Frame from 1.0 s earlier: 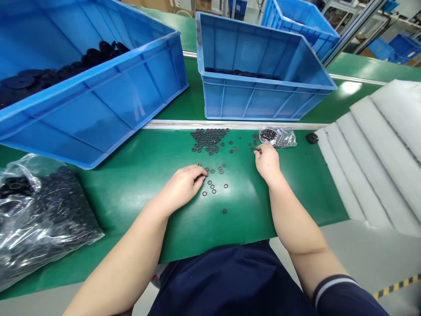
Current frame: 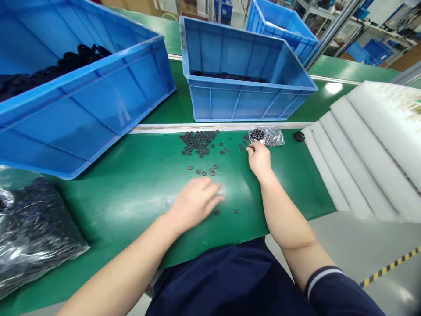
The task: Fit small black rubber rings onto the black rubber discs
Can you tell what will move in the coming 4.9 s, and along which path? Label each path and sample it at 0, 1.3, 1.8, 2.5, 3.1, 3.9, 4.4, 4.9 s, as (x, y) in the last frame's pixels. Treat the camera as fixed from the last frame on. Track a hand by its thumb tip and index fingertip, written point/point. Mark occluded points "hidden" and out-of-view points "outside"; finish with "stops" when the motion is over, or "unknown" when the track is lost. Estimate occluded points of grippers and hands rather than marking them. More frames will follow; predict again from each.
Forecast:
small black rubber rings: (251, 147) (234, 164) (232, 167) (218, 186) (216, 182) (223, 178) (239, 158) (248, 158)
left hand: (222, 197)/(219, 191) (189, 177)/(188, 175) (187, 174)/(187, 174) (194, 180)/(194, 183) (191, 178)/(193, 182) (194, 175)/(191, 176) (220, 215)/(220, 170) (220, 208)/(219, 170)
right hand: (249, 148)/(247, 147) (235, 167)/(229, 163) (232, 168)/(229, 169) (220, 188)/(217, 190) (220, 187)/(219, 192) (215, 186)/(221, 182) (235, 160)/(238, 160) (249, 162)/(246, 161)

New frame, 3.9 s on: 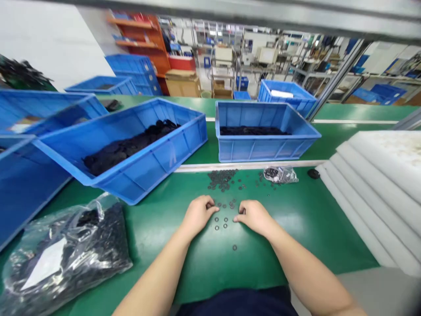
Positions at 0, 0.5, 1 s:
small black rubber rings: (241, 212) (255, 194) (264, 194)
left hand: (217, 209)/(214, 209) (238, 251)/(238, 204) (238, 244)/(238, 204)
right hand: (234, 220)/(239, 217) (252, 196)/(254, 196) (265, 198)/(262, 197)

